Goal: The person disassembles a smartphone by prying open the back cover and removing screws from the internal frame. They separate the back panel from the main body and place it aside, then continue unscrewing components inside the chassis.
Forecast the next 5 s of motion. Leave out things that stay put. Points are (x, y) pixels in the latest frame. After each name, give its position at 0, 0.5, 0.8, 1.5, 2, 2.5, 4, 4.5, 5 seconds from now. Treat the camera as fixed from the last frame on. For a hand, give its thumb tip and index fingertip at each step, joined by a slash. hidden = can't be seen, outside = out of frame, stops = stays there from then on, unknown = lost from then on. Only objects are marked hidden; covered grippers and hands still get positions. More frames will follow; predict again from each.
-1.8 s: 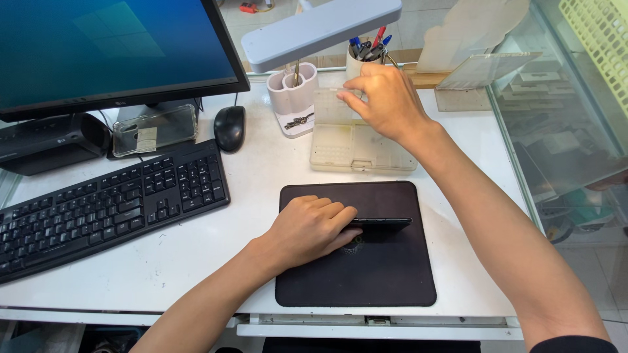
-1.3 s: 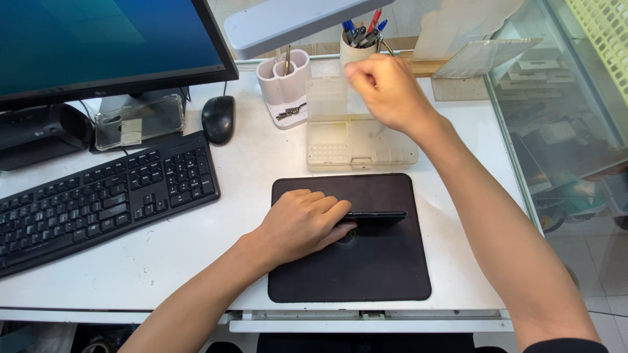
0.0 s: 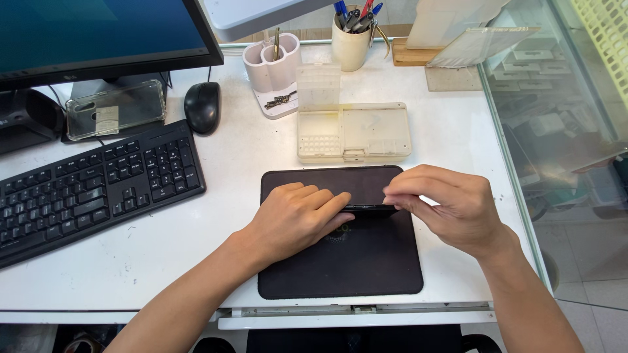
right hand: (390, 199)/(391, 194) (380, 207)/(382, 202) (377, 207)/(379, 202) (385, 210)/(376, 204) (402, 209)/(396, 199) (405, 213)/(396, 213) (402, 209)/(394, 206) (401, 205)/(393, 204) (356, 144)/(358, 143)

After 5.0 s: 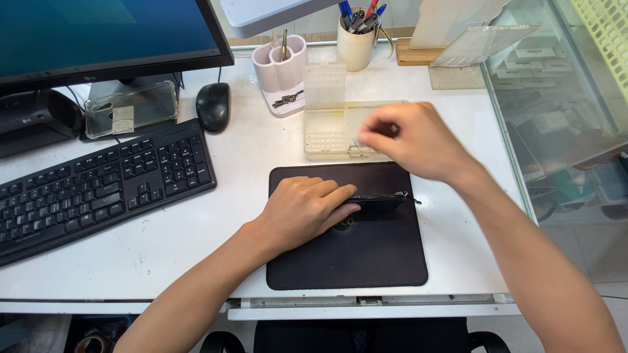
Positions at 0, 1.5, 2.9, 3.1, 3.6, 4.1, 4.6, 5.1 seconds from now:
black smartphone: (361, 201) (354, 206) (375, 202) (379, 224) (408, 222) (370, 215) (366, 216) (357, 211)
SIM card tray: (357, 144) (328, 124) stops
clear plastic tub of tools: hidden hidden hidden hidden (506, 178) (517, 235) outside (459, 243)
left hand: (355, 211)/(348, 193) (354, 204)/(348, 188) (364, 211)/(360, 194) (371, 224)/(370, 211) (397, 223)/(397, 210) (360, 219)/(357, 207) (356, 218)/(353, 205) (348, 213)/(342, 200)
right hand: (362, 138)/(364, 137) (368, 219)/(352, 179) outside outside (504, 189)/(504, 191) (546, 255)/(548, 252) outside (535, 277)/(525, 262)

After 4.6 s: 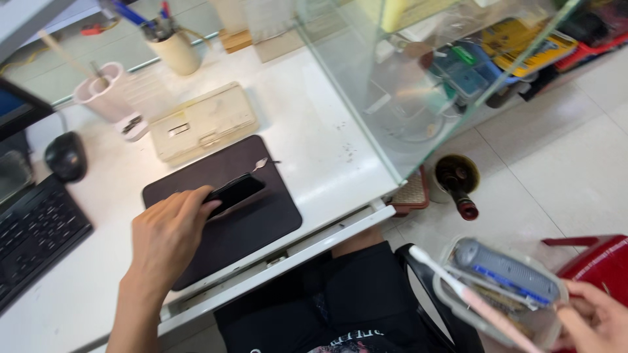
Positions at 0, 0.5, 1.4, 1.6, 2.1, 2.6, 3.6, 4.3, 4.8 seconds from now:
black smartphone: (226, 197) (217, 196) (206, 197) (216, 190) (227, 192) (219, 188) (214, 189) stops
clear plastic tub of tools: (498, 292) (340, 188) (298, 90) (309, 85) stops
gray and blue handheld tool: (502, 269) (502, 269) (502, 269) (304, 72) (326, 178) (468, 211) hidden hidden hidden
left hand: (216, 202)/(208, 193) (208, 201)/(199, 192) (200, 201)/(192, 190) (205, 200)/(197, 188) (218, 196)/(210, 184) (211, 189)/(205, 178) (209, 200)/(200, 185) (211, 197)/(198, 189) (214, 197)/(200, 188)
right hand: (552, 297)/(547, 279) (388, 190)/(384, 180) (313, 101)/(328, 79) (280, 80)/(307, 71) (350, 198)/(359, 160) (470, 208)/(475, 201) (406, 215)/(410, 211) (314, 78)/(314, 73) (297, 55)/(293, 44)

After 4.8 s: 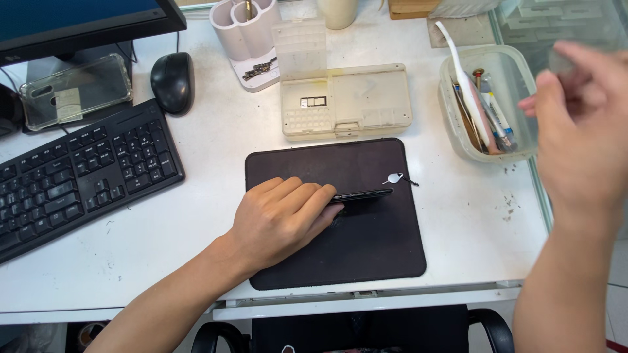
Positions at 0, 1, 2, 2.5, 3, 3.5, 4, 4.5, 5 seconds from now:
thin metal pry card: (560, 65) (395, 197) (385, 209) (383, 207) (379, 199) (378, 209) stops
left hand: (339, 210)/(328, 196) (339, 209)/(331, 193) (339, 211)/(331, 196) (340, 211)/(330, 197) (340, 209)/(330, 195) (340, 211)/(331, 195) (340, 212)/(332, 196) (343, 218)/(330, 204) (341, 196)/(332, 195)
right hand: (545, 82)/(547, 64) (389, 211)/(391, 198) (382, 209)/(387, 201) (379, 208)/(386, 200) (380, 200)/(385, 192) (381, 204)/(380, 199) (375, 202)/(376, 198) (373, 203)/(379, 197) (375, 202)/(382, 198)

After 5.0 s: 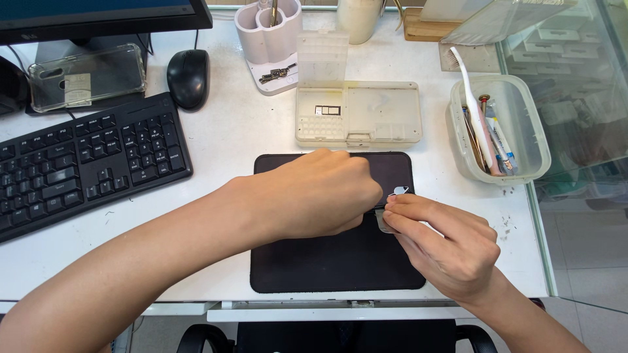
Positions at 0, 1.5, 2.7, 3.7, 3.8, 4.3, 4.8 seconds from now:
thin metal pry card: (385, 222) (384, 224) (382, 215) (407, 223) (413, 224) (423, 229) (411, 224)
left hand: (348, 207)/(340, 205) (365, 219)/(370, 205) (312, 223)/(317, 202) (309, 199)/(310, 186) (319, 194)/(320, 182) (335, 195)/(332, 184) (337, 197)/(333, 188)
right hand: (382, 215)/(390, 212) (384, 215)/(388, 210) (384, 211)/(390, 209) (412, 219)/(401, 196) (391, 223)/(377, 196) (394, 226)/(373, 205) (385, 224)/(365, 210)

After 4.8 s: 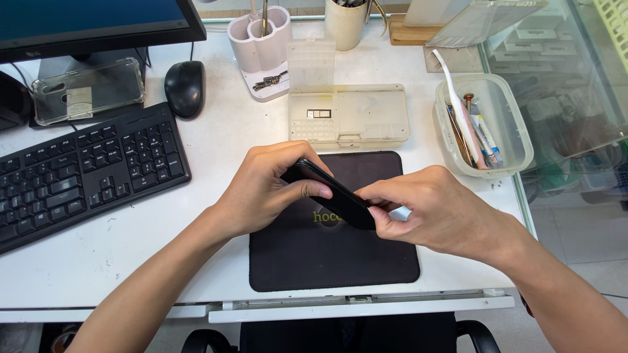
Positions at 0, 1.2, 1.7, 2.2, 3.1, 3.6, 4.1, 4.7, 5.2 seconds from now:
black smartphone: (336, 195) (336, 196) (340, 204) (349, 214) (359, 223) (337, 205) (327, 187) (355, 205) (364, 210)
thin metal pry card: (399, 213) (401, 224) (400, 225) (398, 224) (397, 216) hidden hidden hidden hidden
left hand: (328, 191)/(324, 182) (325, 191)/(318, 175) (332, 197)/(324, 178) (329, 200)/(331, 158) (343, 224)/(346, 150) (337, 208)/(333, 100) (358, 198)/(281, 116) (377, 223)/(343, 143) (356, 232)/(362, 147)
right hand: (375, 215)/(356, 202) (347, 194)/(330, 185) (340, 191)/(336, 190) (337, 188)/(320, 174) (323, 170)/(329, 167) (343, 189)/(324, 160) (361, 173)/(342, 153) (399, 216)/(366, 178) (398, 212)/(372, 173)

